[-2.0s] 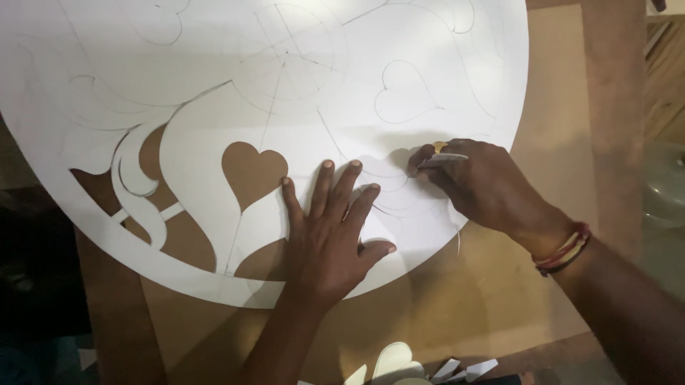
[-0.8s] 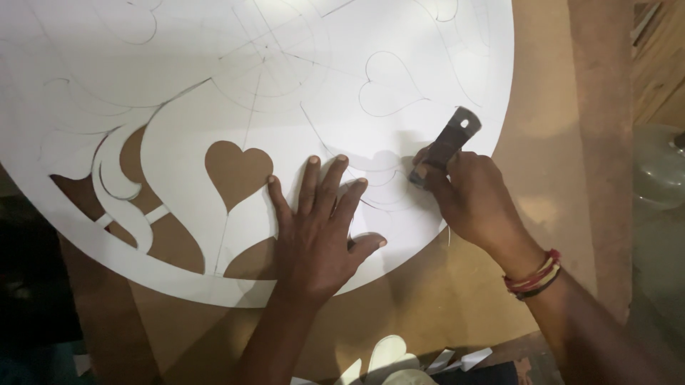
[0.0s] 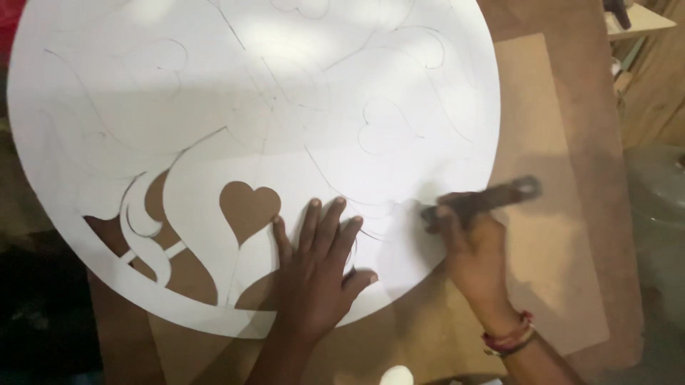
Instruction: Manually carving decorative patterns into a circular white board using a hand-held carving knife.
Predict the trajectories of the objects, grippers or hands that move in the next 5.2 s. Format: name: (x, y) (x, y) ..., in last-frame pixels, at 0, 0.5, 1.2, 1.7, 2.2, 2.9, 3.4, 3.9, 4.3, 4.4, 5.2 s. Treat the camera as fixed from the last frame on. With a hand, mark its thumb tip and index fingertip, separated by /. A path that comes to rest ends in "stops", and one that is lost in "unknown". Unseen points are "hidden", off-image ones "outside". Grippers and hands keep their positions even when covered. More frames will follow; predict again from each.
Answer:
dark flat carving knife: (482, 201) (468, 189) (476, 175) (557, 171) (471, 182) (442, 160) (442, 170) (468, 161) (459, 163) (457, 163) (480, 161)
left hand: (375, 277)/(354, 223) (371, 281)/(355, 225) (372, 278)/(353, 223) (372, 279)/(352, 223) (372, 279)/(353, 223) (371, 277)/(352, 221) (371, 279)/(351, 222) (370, 277)/(352, 220) (371, 277)/(351, 220) (371, 277)/(350, 220) (361, 271)/(337, 217)
right hand: (440, 211)/(436, 205) (431, 196)/(429, 187) (431, 186)/(431, 177) (523, 164)/(519, 159) (427, 189)/(428, 182) (417, 181)/(416, 173) (425, 197)/(421, 187) (431, 179)/(433, 170) (425, 179)/(426, 170) (424, 179)/(424, 172) (444, 181)/(440, 174)

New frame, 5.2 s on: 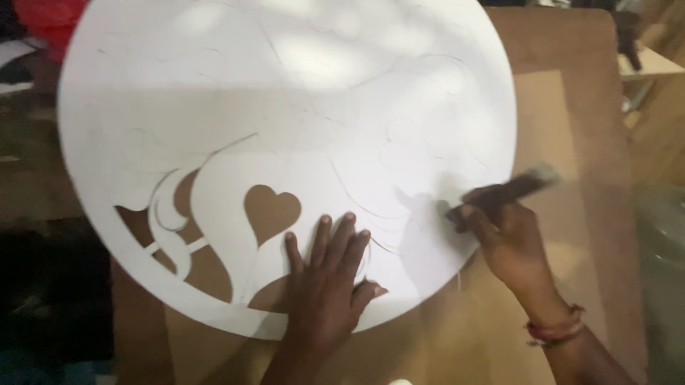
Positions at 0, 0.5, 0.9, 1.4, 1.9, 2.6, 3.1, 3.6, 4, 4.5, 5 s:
dark flat carving knife: (503, 194) (500, 174) (493, 181) (442, 184) (441, 178) (439, 176) (430, 176) (424, 181) (423, 188) (420, 195) (419, 207)
circular white board: (291, 134) (311, 128) (399, 114) (421, 126) (417, 138) stops
left hand: (379, 289)/(362, 233) (350, 282)/(355, 235) (317, 229)/(343, 206) (386, 279)/(369, 223) (384, 286)/(371, 229) (385, 292)/(368, 227) stops
right hand: (467, 209)/(463, 203) (461, 189)/(457, 181) (455, 194)/(446, 184) (411, 197)/(411, 189) (410, 192)/(409, 185) (408, 192)/(409, 180) (403, 197)/(401, 192) (399, 207)/(399, 201) (404, 214)/(401, 206) (407, 223)/(402, 215) (410, 231)/(406, 223)

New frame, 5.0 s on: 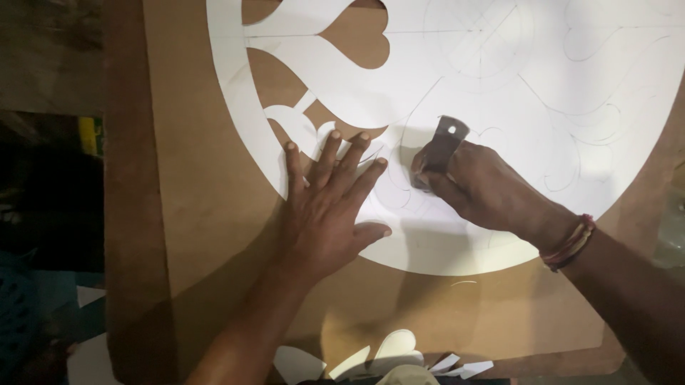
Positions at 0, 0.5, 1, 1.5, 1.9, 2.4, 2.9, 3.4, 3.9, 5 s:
dark flat carving knife: (440, 150) (444, 159) (442, 166) (461, 163) (477, 172) (459, 199) (451, 187) (416, 182) (425, 181) (465, 153)
left hand: (386, 235)/(379, 163) (386, 235)/(379, 163) (385, 237)/(379, 165) (382, 240)/(374, 166) (381, 234)/(371, 168) (380, 225)/(371, 166) (380, 230)/(372, 168) (384, 233)/(373, 169) (383, 234)/(372, 168) (382, 230)/(375, 178)
right hand: (425, 176)/(422, 167) (435, 190)/(431, 178) (434, 196)/(435, 192) (435, 192)/(432, 183) (438, 196)/(434, 187) (420, 211)/(414, 203) (415, 202)/(406, 195) (404, 198)/(398, 190) (416, 196)/(409, 188) (434, 177)/(426, 178)

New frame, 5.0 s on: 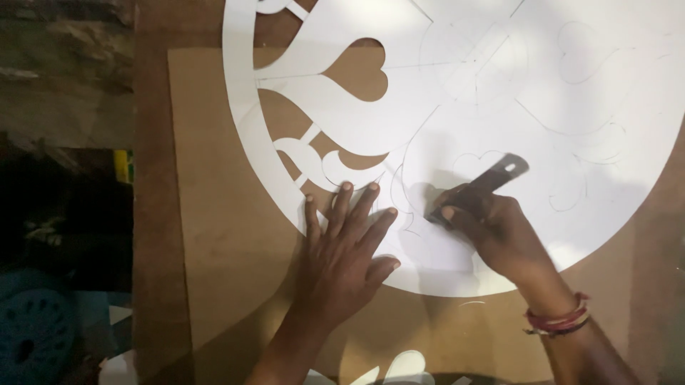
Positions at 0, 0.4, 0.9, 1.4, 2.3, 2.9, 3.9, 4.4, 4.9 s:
dark flat carving knife: (479, 187) (468, 190) (509, 199) (580, 323) (552, 308) (492, 186) (478, 178) (474, 177) (465, 175)
circular white board: (464, 86) (464, 86) (464, 86) (464, 86) (466, 100) (490, 95) stops
curved white cut-out piece: (412, 196) (402, 198) (427, 191) hidden hidden hidden hidden hidden hidden
left hand: (396, 264)/(389, 213) (396, 268)/(397, 220) (396, 267)/(396, 219) (392, 281)/(369, 221) (373, 283)/(340, 211) (389, 263)/(375, 188) stops
right hand: (447, 211)/(440, 210) (427, 223)/(430, 212) (443, 227)/(450, 216) (542, 314)/(533, 309) (509, 282)/(500, 271) (449, 185)/(445, 182) (437, 185)/(434, 182) (434, 184)/(429, 183) (428, 185)/(426, 178)

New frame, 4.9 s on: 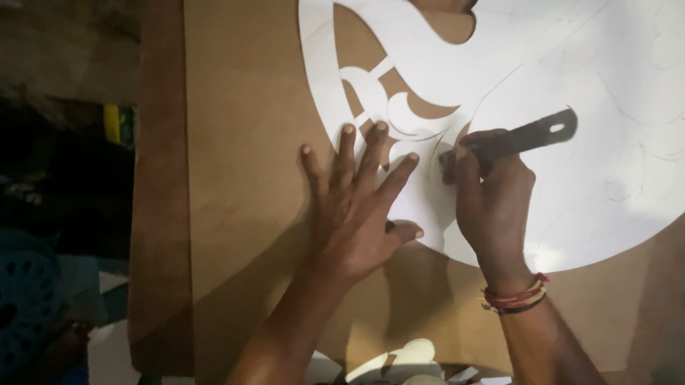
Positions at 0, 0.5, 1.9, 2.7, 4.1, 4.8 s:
dark flat carving knife: (512, 140) (497, 141) (473, 164) (514, 150) (497, 155) (488, 159)
right hand: (467, 150)/(465, 143) (457, 154)/(456, 151) (460, 186)/(451, 173) (464, 156)/(458, 157) (461, 166)/(458, 161) (459, 180)/(455, 171)

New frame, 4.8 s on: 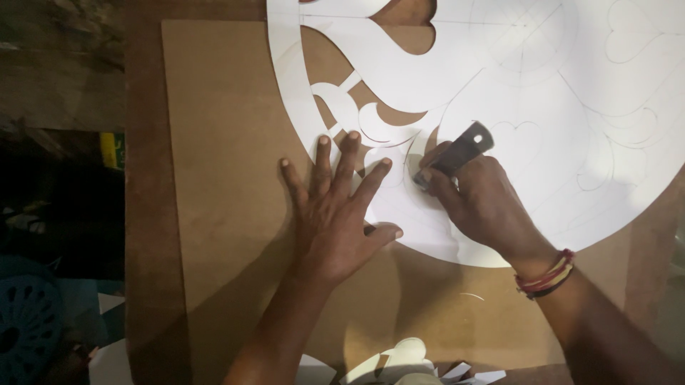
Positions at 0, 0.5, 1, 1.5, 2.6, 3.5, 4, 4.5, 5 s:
dark flat carving knife: (456, 153) (453, 156) (460, 159) (518, 204) (469, 165) (445, 153) (440, 161) (438, 168) (437, 177)
left hand: (397, 233)/(384, 163) (397, 234)/(385, 163) (398, 238)/(383, 165) (411, 237)/(403, 176) (381, 226)/(367, 170) (388, 232)/(368, 171) stops
right hand: (431, 175)/(426, 168) (431, 179)/(430, 175) (440, 188)/(439, 181) (472, 201)/(465, 194) (427, 171)/(428, 168) (416, 173)/(418, 169) (416, 186)/(419, 179) (420, 193)/(416, 185) (422, 201)/(420, 194)

